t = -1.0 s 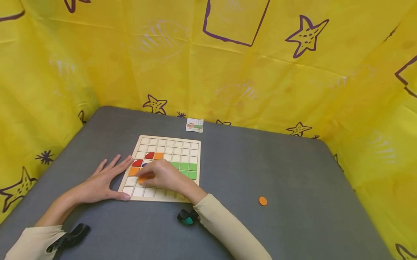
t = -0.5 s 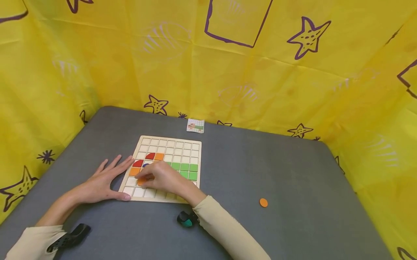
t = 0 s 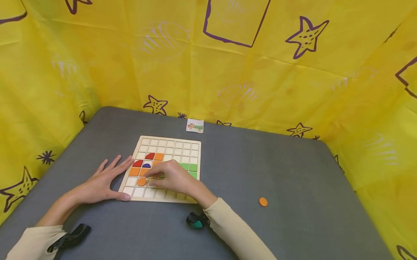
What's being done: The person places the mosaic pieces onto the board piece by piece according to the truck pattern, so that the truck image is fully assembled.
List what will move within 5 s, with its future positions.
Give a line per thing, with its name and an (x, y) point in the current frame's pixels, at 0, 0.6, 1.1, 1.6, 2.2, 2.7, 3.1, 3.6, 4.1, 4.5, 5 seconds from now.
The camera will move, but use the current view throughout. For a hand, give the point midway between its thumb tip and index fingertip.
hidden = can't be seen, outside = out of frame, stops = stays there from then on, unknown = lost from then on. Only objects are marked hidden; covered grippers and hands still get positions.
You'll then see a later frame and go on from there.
round orange mosaic piece: (263, 201) (263, 201) (263, 201) (263, 201) (263, 201) (263, 201) (264, 202) (262, 201) (258, 196) (243, 190) (225, 186)
right hand: (142, 182) (168, 178) (191, 175) (209, 177) (244, 186) (260, 194) (263, 202) (260, 202) (255, 198) (241, 192) (221, 187)

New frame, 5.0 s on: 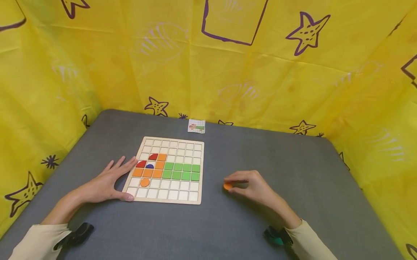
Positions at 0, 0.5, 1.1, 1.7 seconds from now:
round orange mosaic piece: (228, 186) (206, 182) (189, 184) (185, 185)
right hand: (224, 187) (201, 184) (183, 187) (178, 188)

